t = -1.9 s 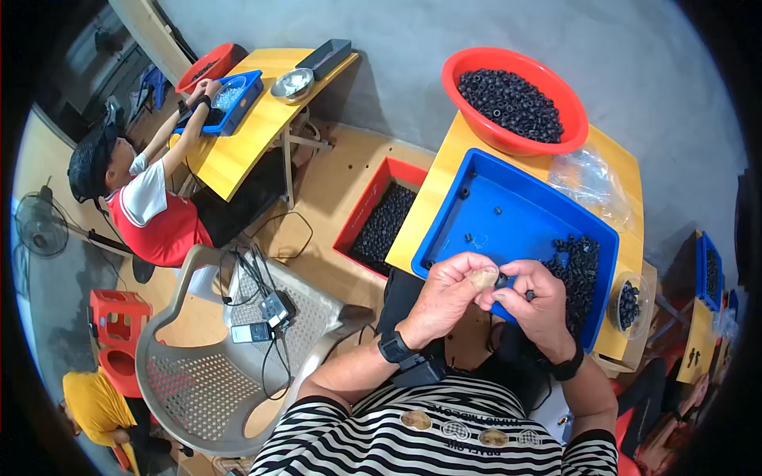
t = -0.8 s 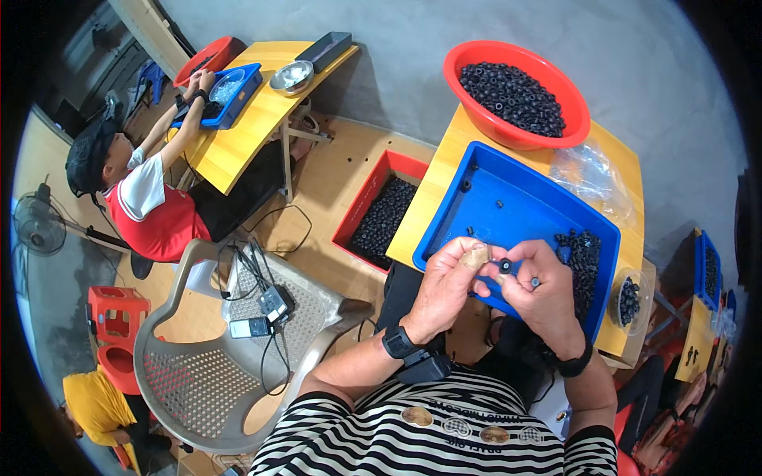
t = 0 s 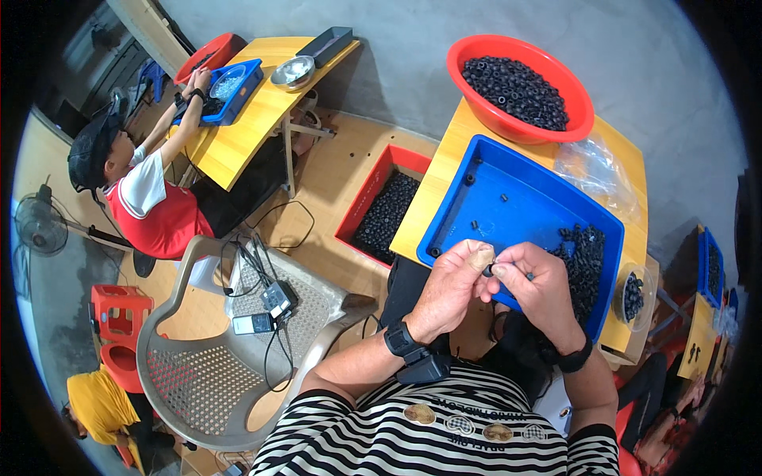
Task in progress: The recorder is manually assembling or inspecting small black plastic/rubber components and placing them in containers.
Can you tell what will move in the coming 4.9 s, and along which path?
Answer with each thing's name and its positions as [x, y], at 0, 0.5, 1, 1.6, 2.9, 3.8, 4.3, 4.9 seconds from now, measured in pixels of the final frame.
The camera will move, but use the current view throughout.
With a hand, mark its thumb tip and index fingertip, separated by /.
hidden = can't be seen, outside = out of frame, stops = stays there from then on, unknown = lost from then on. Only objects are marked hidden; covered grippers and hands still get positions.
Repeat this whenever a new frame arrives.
round black plastic cap: [489, 270] [486, 268] [486, 277] [497, 273] [497, 280] [500, 287] [501, 294] [499, 296]
small black plastic insert: [530, 276] [539, 282] [535, 284] [531, 285] [525, 280] [517, 295] [511, 295] [507, 299]
left hand: [484, 244]/[492, 257] [482, 246]/[492, 260] [485, 257]/[489, 262] [481, 259]/[490, 263] [489, 284]/[499, 266] [493, 295]/[501, 272] [499, 307]/[504, 282] [500, 310]/[501, 281]
right hand: [497, 267]/[502, 264] [511, 276]/[514, 272] [497, 281]/[504, 273] [495, 282]/[504, 265] [526, 286]/[516, 271] [519, 298]/[519, 283] [514, 303]/[515, 289] [513, 305]/[514, 295]

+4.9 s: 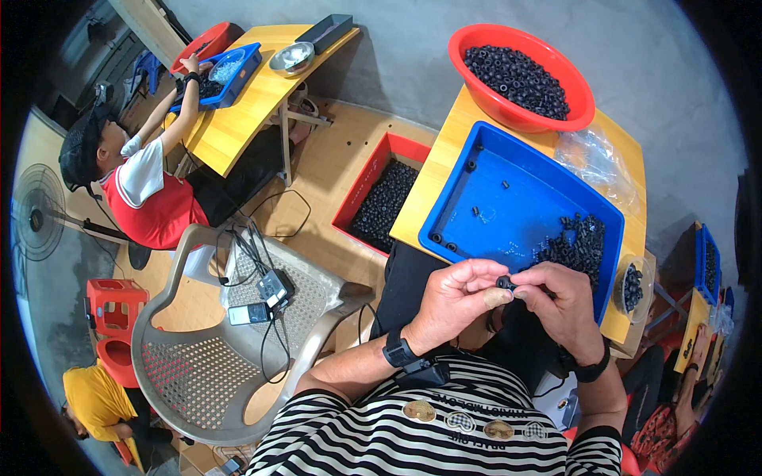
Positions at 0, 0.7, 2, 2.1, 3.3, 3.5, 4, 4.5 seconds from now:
left hand: [504, 297]/[505, 267] [504, 301]/[508, 274] [504, 299]/[509, 273] [504, 299]/[509, 272] [503, 299]/[509, 277] [500, 298]/[508, 277] [498, 303]/[503, 283] [497, 303]/[507, 283]
right hand: [518, 292]/[518, 281] [517, 289]/[515, 287] [519, 280]/[499, 295] [518, 281]/[501, 294] [506, 299]/[510, 287] [512, 293]/[513, 281] [508, 295]/[498, 293] [507, 296]/[493, 300]

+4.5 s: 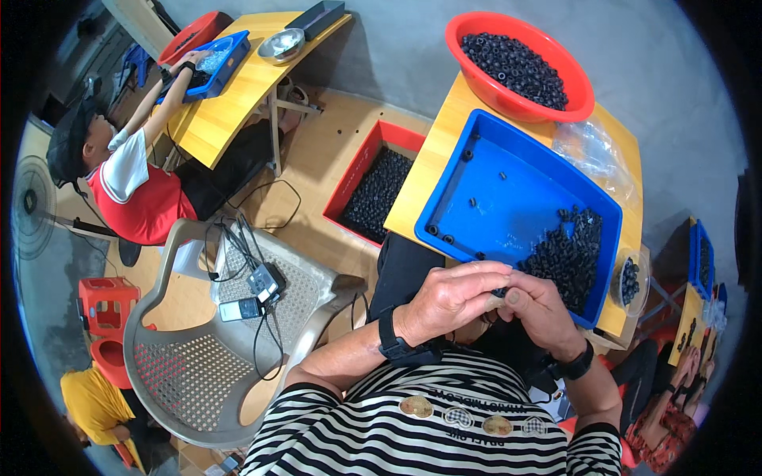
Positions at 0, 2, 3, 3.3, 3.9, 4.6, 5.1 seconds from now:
round black plastic cap: [500, 292] hidden hidden hidden [486, 287] [478, 282] [482, 280]
left hand: [497, 298]/[507, 278] [475, 291]/[473, 278] [477, 278]/[485, 258] [485, 297]/[496, 287] [481, 298]/[487, 278] [469, 288]/[483, 268] [474, 288]/[487, 264]
right hand: [507, 291]/[492, 295] [494, 201]/[493, 176] [487, 286]/[483, 267] [490, 302]/[491, 285] [520, 247]/[512, 231] [529, 253]/[524, 242] [536, 277]/[537, 267]

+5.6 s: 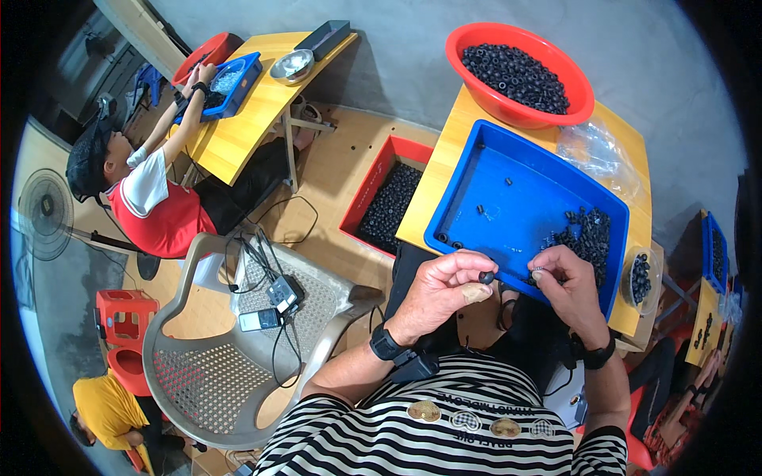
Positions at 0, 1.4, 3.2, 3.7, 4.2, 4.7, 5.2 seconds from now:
round black plastic cap: [486, 277] [501, 292] [491, 295] [478, 284] [483, 279] [507, 291] [509, 297]
small black plastic insert: [480, 209] [480, 209] [480, 209] [490, 233] [501, 260] [519, 292] [517, 299]
left hand: [485, 292]/[491, 269] [497, 303]/[505, 279] [490, 308]/[496, 288] [476, 296]/[482, 276] [480, 291]/[484, 269] [505, 306]/[512, 282] [508, 311]/[514, 287]
right hand: [538, 273]/[539, 266] [506, 298]/[502, 282] [517, 283]/[514, 276] [483, 216]/[481, 207] [504, 265]/[501, 250] [519, 304]/[520, 286] [521, 306]/[523, 291]

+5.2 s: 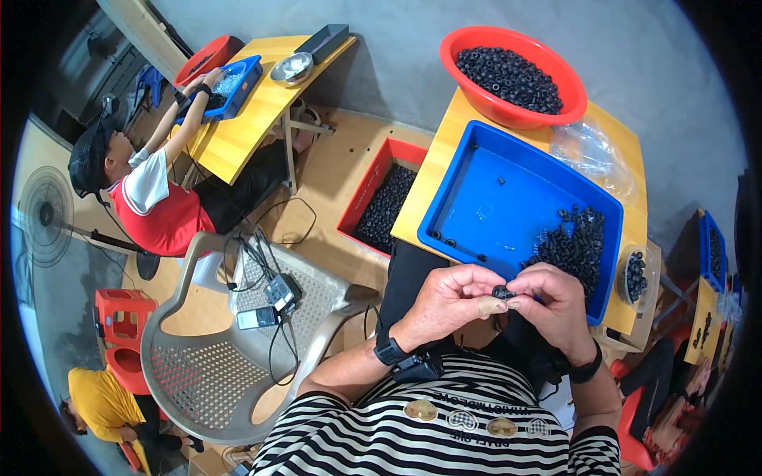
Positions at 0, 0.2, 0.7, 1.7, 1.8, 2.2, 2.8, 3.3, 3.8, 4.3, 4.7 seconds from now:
round black plastic cap: [500, 292] [497, 293] [497, 296] [500, 305] [501, 304] [506, 302] [505, 314] [502, 317] [506, 297] [521, 307] hidden
left hand: [500, 305]/[505, 282] [498, 308]/[503, 285] [498, 311]/[503, 289] [494, 316]/[506, 291] [495, 314]/[508, 291] [499, 310]/[512, 287] [496, 315]/[512, 296] [503, 322]/[514, 301] [505, 309]/[516, 285] [504, 315]/[517, 304] [492, 311]/[502, 303]
right hand: [512, 301]/[514, 286] [510, 302]/[508, 289] [509, 303]/[508, 293] [505, 314]/[490, 302] [505, 313]/[490, 302] [512, 306]/[498, 297] [506, 321]/[499, 311] [501, 321]/[492, 309] [516, 307]/[513, 296] [531, 309]/[532, 296] [642, 281]/[646, 274]

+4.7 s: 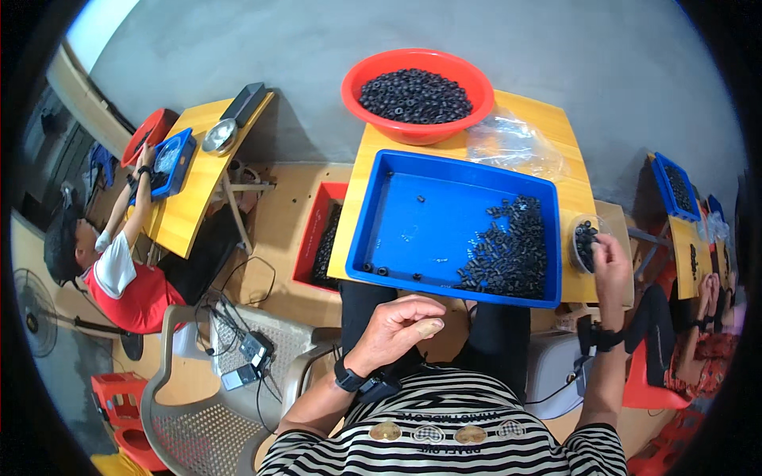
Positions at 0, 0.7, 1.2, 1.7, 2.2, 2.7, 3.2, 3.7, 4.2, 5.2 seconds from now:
handful of black plastic caps: hidden hidden hidden hidden [426, 109] [429, 124] [402, 220] stops
handful of black plastic caps: hidden hidden hidden hidden hidden hidden hidden hidden [426, 121] [408, 161]
left hand: [435, 324]/[443, 314] [414, 329]/[414, 329] [404, 324]/[408, 321] [401, 319]/[406, 318] stops
right hand: [595, 247]/[597, 240] [485, 185]/[487, 172] [429, 115]/[433, 101] [408, 131]/[405, 102] [421, 119]/[422, 111] [413, 117]/[413, 116] [401, 232]/[395, 218] [435, 169]/[433, 163] [414, 137]/[419, 112] [403, 171]/[401, 167]

